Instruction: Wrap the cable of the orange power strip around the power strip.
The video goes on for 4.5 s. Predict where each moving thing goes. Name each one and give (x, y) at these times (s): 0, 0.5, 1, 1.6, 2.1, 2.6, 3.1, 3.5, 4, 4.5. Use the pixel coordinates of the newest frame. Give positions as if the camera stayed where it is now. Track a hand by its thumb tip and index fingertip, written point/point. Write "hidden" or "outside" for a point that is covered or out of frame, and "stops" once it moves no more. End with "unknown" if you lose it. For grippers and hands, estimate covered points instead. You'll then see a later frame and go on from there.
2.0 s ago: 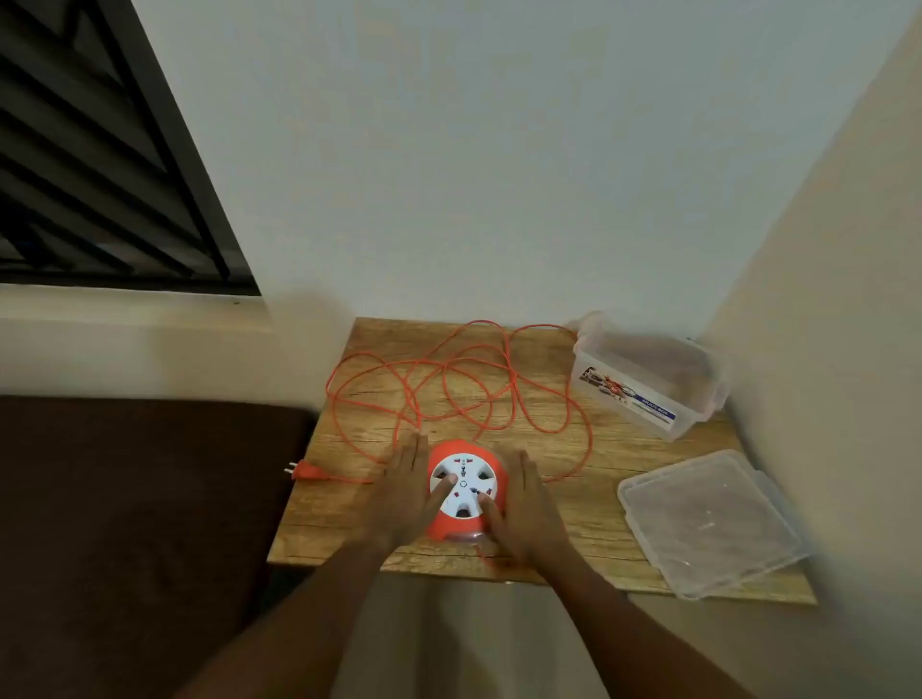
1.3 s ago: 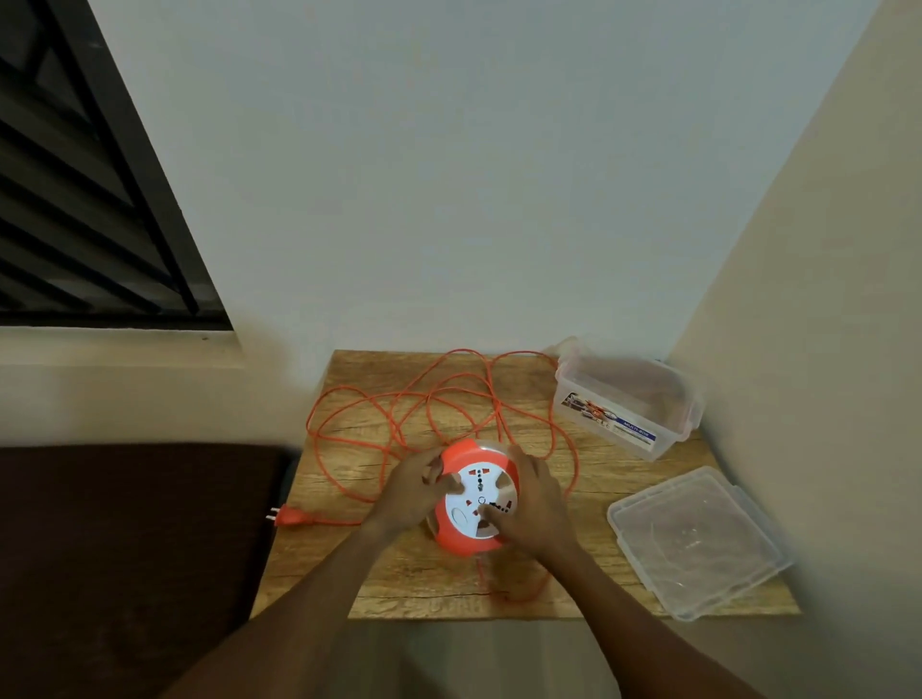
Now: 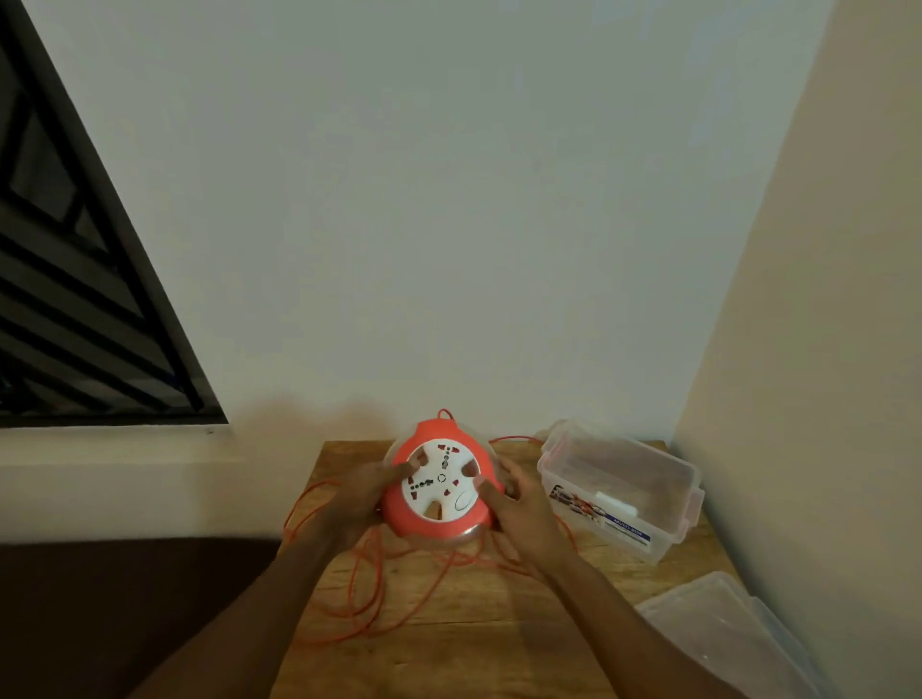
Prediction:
orange and white power strip reel with cable: (439, 483) (449, 494) (452, 464) (442, 455) (447, 429) (459, 425) (474, 415) (458, 413) (447, 423) (450, 397)
left hand: (424, 464)/(426, 464) (441, 433)/(406, 419) (429, 423)/(413, 415) (425, 397)/(431, 430) (421, 385)/(437, 394) (442, 370)/(451, 383) (449, 364)/(455, 373) (439, 358)/(448, 373) (436, 365)/(446, 379) (427, 343)/(437, 351)
right hand: (474, 478)/(482, 454) (474, 448)/(477, 423) (492, 424)/(487, 408) (463, 483)/(431, 467) (463, 454)/(429, 423) (466, 452)/(442, 397) (457, 420)/(482, 382) (490, 436)/(459, 434) (479, 445)/(454, 443) (449, 418)/(427, 366)

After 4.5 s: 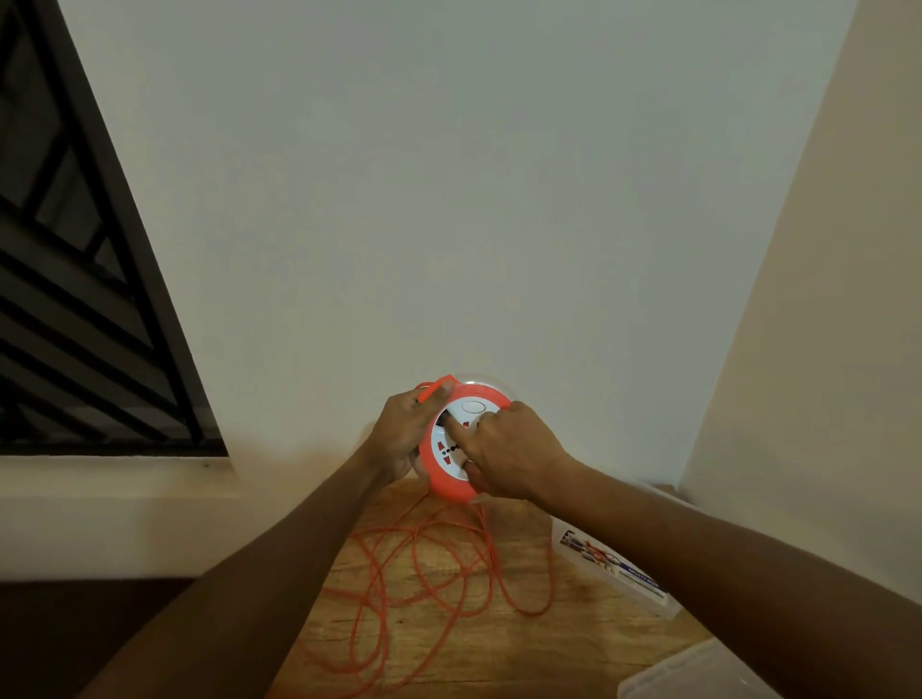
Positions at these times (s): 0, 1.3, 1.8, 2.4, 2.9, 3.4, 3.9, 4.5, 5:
orange and white power strip reel with cable: (470, 440) (476, 430) (458, 437) (457, 466) (448, 459) (459, 451) (457, 464) (468, 448) (467, 460)
left hand: (447, 384)/(455, 392) (455, 379)/(462, 384) (438, 386)/(447, 396) (457, 408)/(460, 422) (443, 401)/(452, 416) (441, 397)/(450, 408) (457, 404)/(463, 417) (453, 392)/(460, 400) (459, 401)/(465, 409)
right hand: (468, 461)/(446, 407) (455, 445)/(461, 388) (496, 469)/(459, 457) (501, 482)/(461, 487) (469, 482)/(421, 471) (472, 474)/(444, 431) (479, 488)/(438, 489) (472, 478)/(452, 418) (500, 488)/(463, 484)

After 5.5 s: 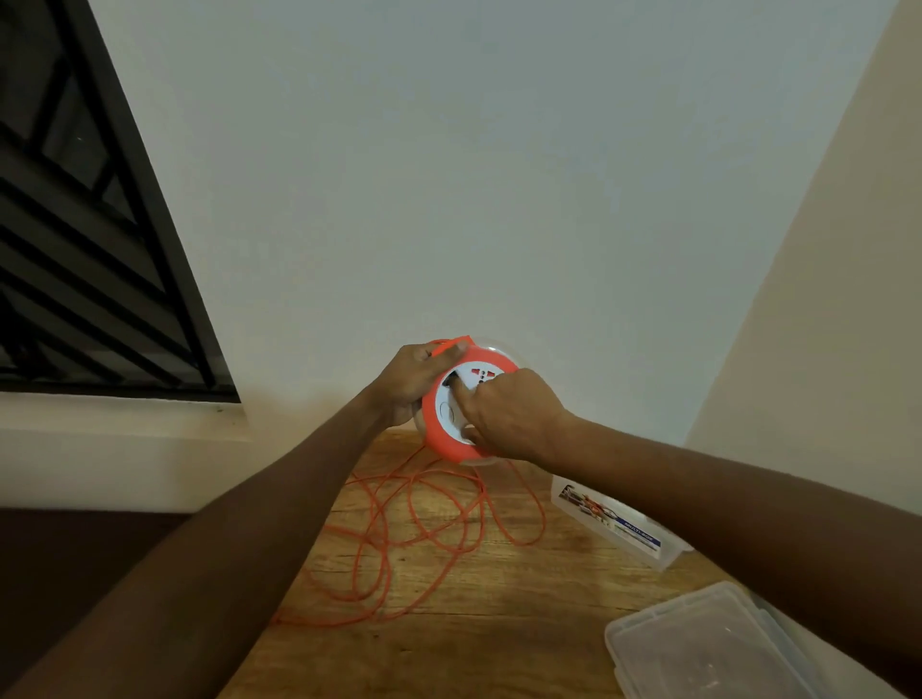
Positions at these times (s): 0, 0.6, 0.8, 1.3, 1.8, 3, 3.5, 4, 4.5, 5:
orange and white power strip reel with cable: (471, 401) (465, 407) (468, 420) (464, 419) (469, 404) (470, 406) (473, 395) stops
left hand: (462, 346)/(472, 353) (455, 349)/(464, 363) (467, 360)/(475, 373) (470, 362)/(473, 373) (468, 346)/(474, 353) (463, 348)/(469, 357) (468, 336)/(472, 340) (463, 342)/(469, 349) stops
right hand: (472, 414)/(451, 370) (491, 434)/(466, 413) (505, 439)/(465, 441) (490, 447)/(450, 430) (481, 423)/(439, 377) (488, 441)/(436, 410) (479, 430)/(461, 360) (518, 430)/(493, 427) (513, 422)/(459, 419) (501, 413)/(445, 366)

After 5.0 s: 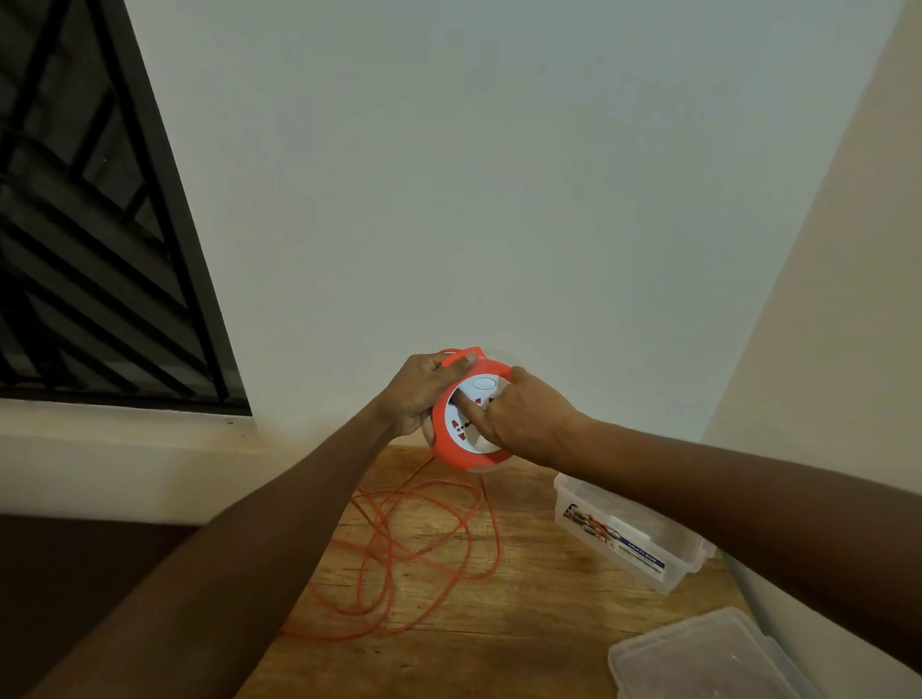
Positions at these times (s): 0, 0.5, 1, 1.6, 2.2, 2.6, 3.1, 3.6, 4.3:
right hand: (506, 429)/(453, 382) (512, 435)/(471, 380) (512, 447)/(465, 428) (476, 437)/(462, 370) (519, 441)/(467, 420) (501, 430)/(466, 374) (512, 431)/(482, 400) (515, 452)/(475, 442) (505, 434)/(476, 381)

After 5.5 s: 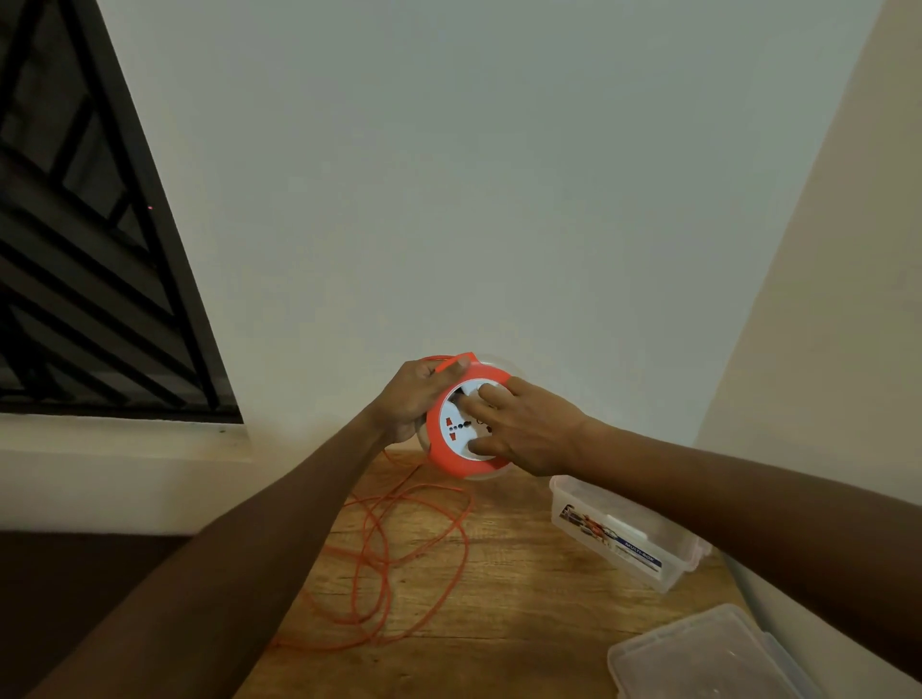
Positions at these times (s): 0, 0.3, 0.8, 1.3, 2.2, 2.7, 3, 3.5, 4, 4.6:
right hand: (515, 456)/(470, 440) (515, 452)/(454, 430) (495, 446)/(466, 391) (506, 439)/(482, 414) (491, 433)/(475, 384) (487, 429)/(482, 374) (509, 451)/(474, 443) (517, 451)/(469, 434) (497, 446)/(458, 389) (524, 459)/(480, 440)

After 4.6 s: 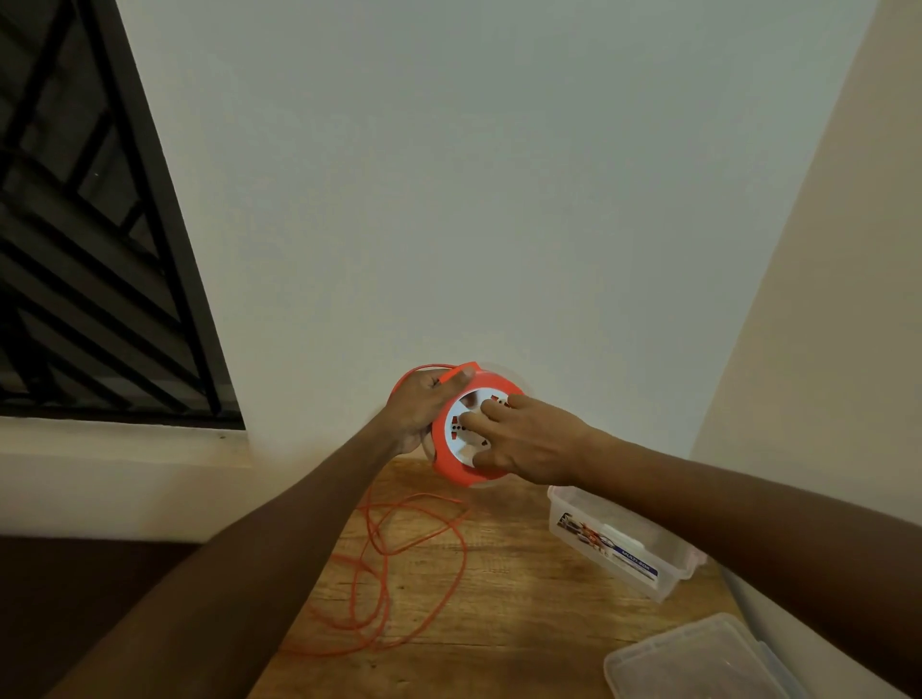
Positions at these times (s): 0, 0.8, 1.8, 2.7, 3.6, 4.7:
left hand: (467, 369)/(472, 380) (461, 362)/(467, 373) (454, 355)/(460, 365) (466, 358)/(465, 362) (465, 363)/(471, 370) (458, 365)/(468, 376)
right hand: (525, 466)/(482, 447) (499, 455)/(456, 429) (513, 449)/(478, 415) (493, 442)/(455, 387) (518, 455)/(463, 437) (513, 458)/(470, 433)

